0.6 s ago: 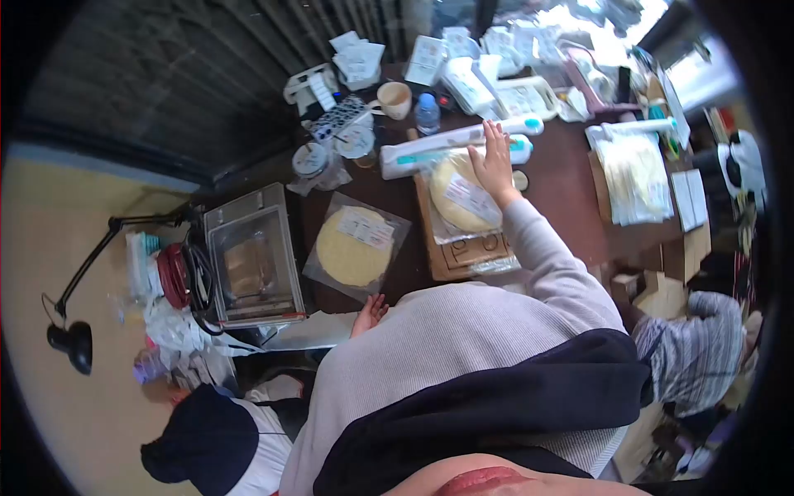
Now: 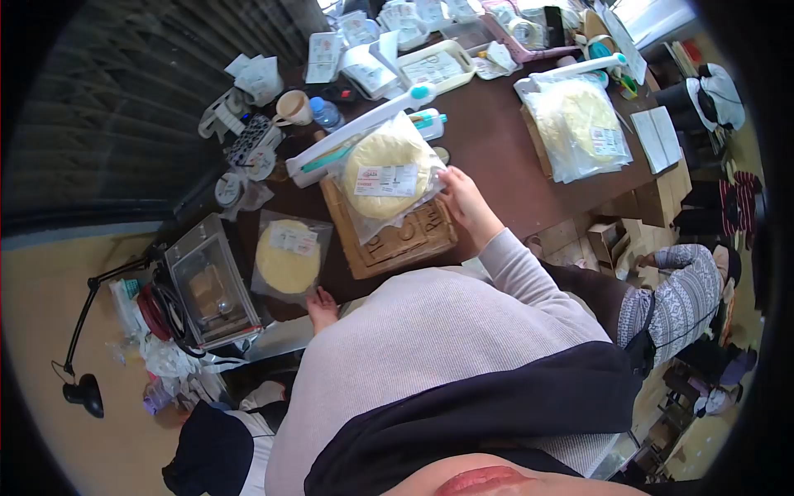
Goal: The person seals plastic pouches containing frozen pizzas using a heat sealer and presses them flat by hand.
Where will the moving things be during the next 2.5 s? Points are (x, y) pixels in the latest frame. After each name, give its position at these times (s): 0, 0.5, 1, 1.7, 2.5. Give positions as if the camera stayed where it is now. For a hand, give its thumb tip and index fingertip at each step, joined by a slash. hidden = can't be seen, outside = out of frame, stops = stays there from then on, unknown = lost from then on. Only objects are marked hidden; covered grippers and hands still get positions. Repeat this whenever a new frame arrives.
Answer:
pizza in clear plastic pouch: (387, 176) (497, 157) stops
pizza in clear plastic pouch: (289, 257) (278, 259) (409, 198) (393, 188) (380, 176)
left hand: (303, 295)/(311, 291) (247, 285)/(253, 283) (350, 201)/(358, 213) (333, 169)/(330, 175) (395, 166)/(365, 149)
right hand: (442, 171)/(434, 172) (545, 172)/(532, 166) (447, 159)/(433, 160) (422, 144)/(421, 148) (347, 118)/(362, 117)

